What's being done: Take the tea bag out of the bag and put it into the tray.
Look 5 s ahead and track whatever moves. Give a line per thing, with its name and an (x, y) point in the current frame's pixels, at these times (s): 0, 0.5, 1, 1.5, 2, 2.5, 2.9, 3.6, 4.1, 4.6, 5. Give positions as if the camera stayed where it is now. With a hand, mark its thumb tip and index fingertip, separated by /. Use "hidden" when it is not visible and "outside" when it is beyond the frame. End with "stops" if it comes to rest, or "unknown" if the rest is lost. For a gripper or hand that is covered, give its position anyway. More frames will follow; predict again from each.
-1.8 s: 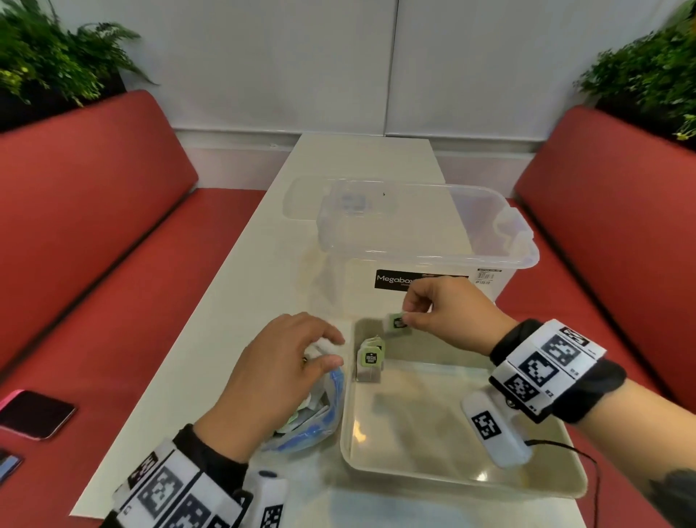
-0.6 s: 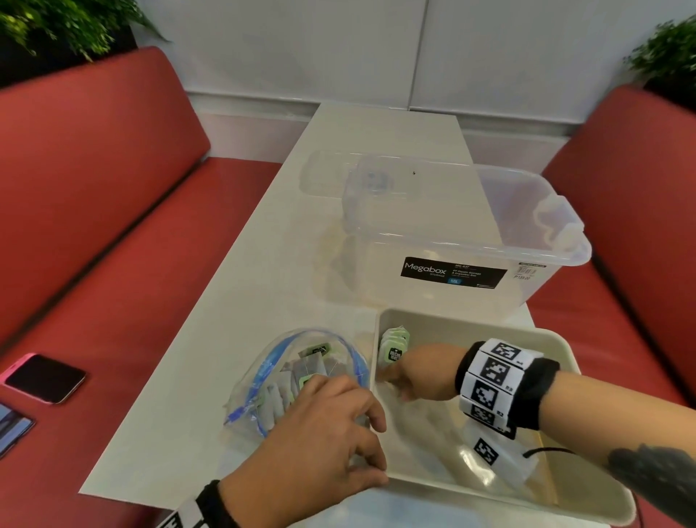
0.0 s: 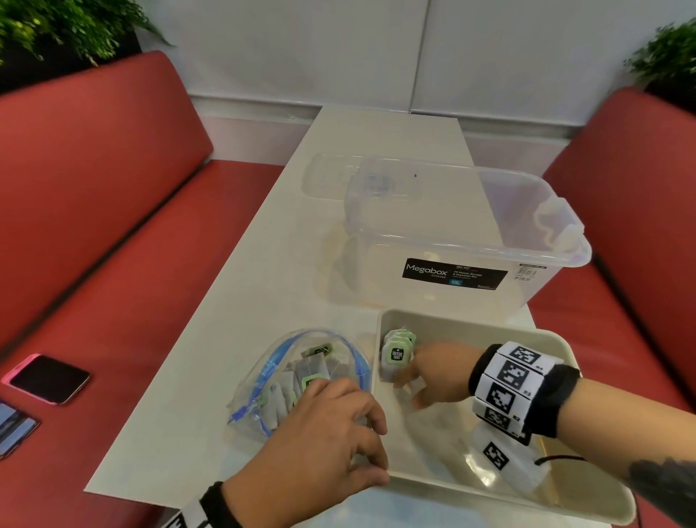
tea bag with green tag: hidden hidden hidden hidden hidden hidden hidden hidden (318, 314) (337, 302) (355, 318)
tea bag with green tag: hidden hidden hidden hidden (310, 386) hidden hidden (293, 347) (291, 323) (324, 344) (333, 350)
left hand: (397, 483)/(385, 473) (397, 485)/(383, 473) (399, 488)/(383, 475) (400, 490)/(395, 464) (254, 386)/(239, 350) (249, 394)/(257, 402) (243, 382)/(254, 380) (256, 363)/(240, 331) (274, 319)/(281, 323) (306, 337)/(318, 307) (330, 337)/(334, 349)
right hand: (407, 403)/(389, 380) (403, 419)/(383, 371) (411, 424)/(387, 379) (407, 417)/(389, 378) (405, 410)/(393, 378) (298, 383)/(306, 389) (266, 391)/(287, 386) (303, 349)/(315, 337) (314, 299)/(317, 306) (346, 299)/(349, 298) (380, 298)/(350, 276)

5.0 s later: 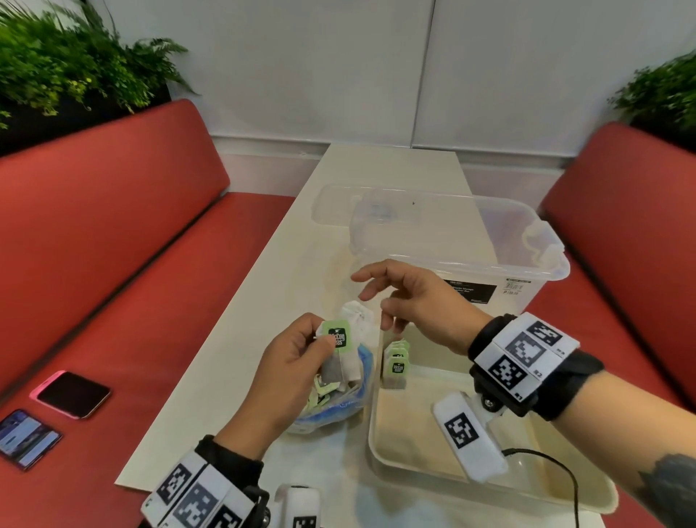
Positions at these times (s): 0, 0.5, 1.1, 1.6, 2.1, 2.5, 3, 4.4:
tea bag with green tag: (358, 320) (392, 322) (397, 337) (406, 374) (391, 377) (392, 372) (395, 376) hidden
tea bag with green tag: (339, 347) (346, 359) (391, 362) (394, 416) (396, 421) (385, 395) (383, 356) (393, 384)
left hand: (337, 334)/(340, 345) (338, 343)/(357, 322) (387, 351)/(382, 358) (389, 414)/(390, 419) (392, 418)/(392, 419) (386, 391)/(386, 391) (361, 335)/(373, 328) (403, 469)/(401, 444)
right hand: (379, 304)/(353, 284) (382, 304)/(376, 300) (385, 332)/(383, 328) (414, 363)/(414, 361) (405, 364)/(409, 365) (404, 365)/(406, 360) (382, 351)/(396, 347) (395, 372)/(392, 366)

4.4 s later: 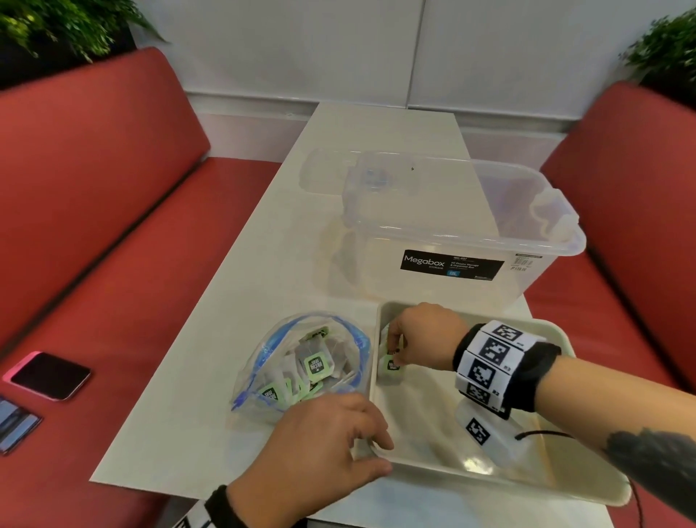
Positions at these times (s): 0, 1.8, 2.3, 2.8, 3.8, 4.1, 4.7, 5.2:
tea bag with green tag: hidden hidden hidden hidden (338, 325) (355, 320) (401, 298) (434, 324)
tea bag with green tag: hidden hidden hidden (288, 354) (322, 346) (340, 341) (346, 344) (397, 331)
left hand: (405, 468)/(402, 438) (252, 368)/(257, 381) (243, 370)/(258, 370) (241, 362)/(248, 352) (350, 353)/(354, 315) (371, 349)/(371, 310) (363, 353)/(363, 325) (408, 348)/(410, 316)
right hand: (393, 355)/(390, 348) (287, 365)/(301, 371) (286, 368)/(297, 356) (310, 338)/(287, 327) (339, 323)/(364, 298) (349, 322)/(374, 307) (396, 276)/(397, 275) (413, 296)/(418, 300)

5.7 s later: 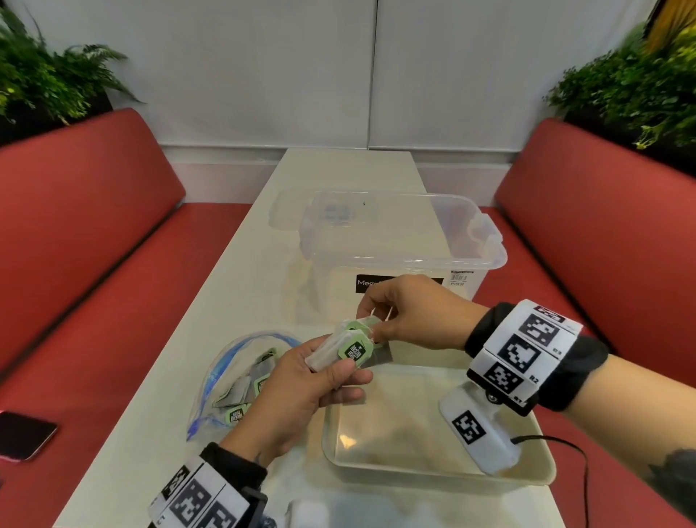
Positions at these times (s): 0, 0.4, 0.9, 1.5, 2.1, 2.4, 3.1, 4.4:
tea bag with green tag: (375, 335) (391, 338) (384, 341) (379, 353) stops
tea bag with green tag: (344, 348) (354, 402) (353, 403) (352, 402) (351, 398) (336, 379) (321, 350) (337, 345)
left hand: (353, 364)/(359, 339) (377, 420)/(381, 376) (377, 423)/(380, 379) (374, 423)/(379, 379) (368, 420)/(374, 382) (350, 393)/(345, 360) (303, 344)/(319, 329) (324, 338)/(347, 325)
right hand: (363, 333)/(358, 325) (391, 329)/(394, 325) (389, 326)/(386, 319) (383, 339)/(379, 323) (385, 341)/(380, 324) (380, 346)/(378, 320) (341, 325)/(341, 319) (340, 317)/(337, 309)

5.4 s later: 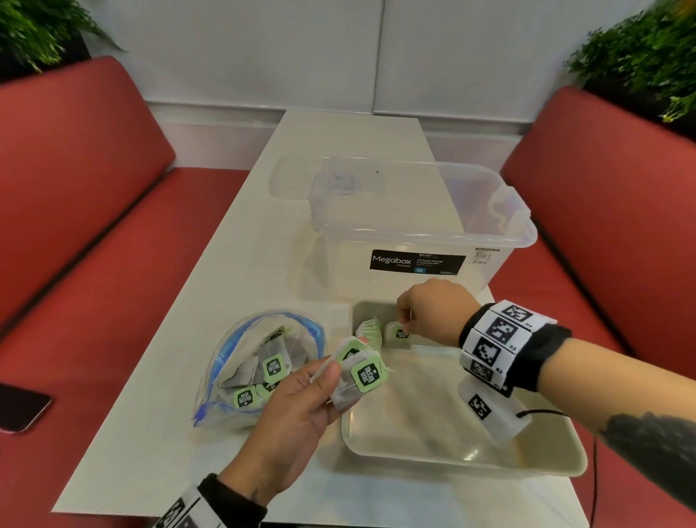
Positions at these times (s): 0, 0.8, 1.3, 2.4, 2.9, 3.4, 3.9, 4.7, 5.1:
tea bag with green tag: (349, 349) (347, 348) (322, 335) (397, 325) (393, 327) (398, 343) (393, 344) (408, 352) (408, 352)
tea bag with green tag: (360, 377) (355, 370) (340, 355) (376, 337) (360, 340) (335, 363) (335, 362) (377, 338) (389, 345)
left hand: (347, 362)/(366, 351) (345, 367)/(364, 351) (320, 348)/(338, 333) (354, 330)/(379, 316) (342, 339)/(365, 326) (327, 362)/(336, 344) (329, 362)/(337, 349) (364, 341)/(367, 331) (377, 336)/(387, 330)
right hand: (406, 317)/(401, 320) (411, 317)/(413, 322) (360, 315)/(384, 324) (383, 309)/(385, 311) (388, 315)/(387, 316) (403, 322)/(401, 324) (404, 319)/(405, 323) (356, 313)/(353, 318) (361, 313)/(360, 312)

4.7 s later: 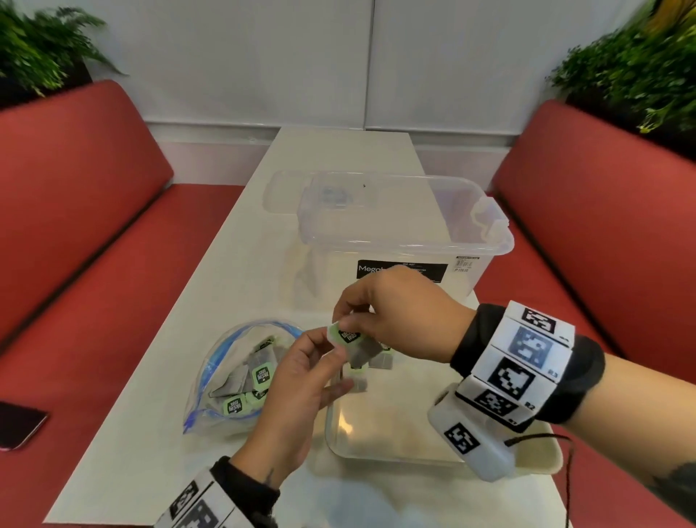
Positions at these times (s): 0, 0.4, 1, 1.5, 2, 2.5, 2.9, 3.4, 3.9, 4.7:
tea bag with green tag: (352, 342) (361, 347) (373, 339) (381, 352) (378, 353) stops
tea bag with green tag: hidden hidden hidden hidden hidden hidden hidden hidden (282, 323) (362, 320)
small bunch of tea bags: hidden hidden hidden hidden hidden hidden hidden (233, 343) (243, 318) (341, 345)
left hand: (345, 347)/(348, 337) (356, 341)/(367, 335) (362, 363)/(349, 329) (364, 446)/(358, 404) (360, 448)/(356, 410) (260, 366)/(287, 344) (258, 368)/(279, 339) (233, 343)/(246, 318) (259, 316)/(255, 287) (343, 332)/(355, 330)
right hand: (337, 320)/(334, 325) (340, 319)/(340, 319) (368, 329)/(372, 326) (394, 331)/(393, 337) (391, 335)/(391, 338) (382, 327)/(398, 326) (376, 322)/(398, 324) (343, 320)/(349, 317) (269, 339)/(302, 317) (356, 293)/(330, 282)

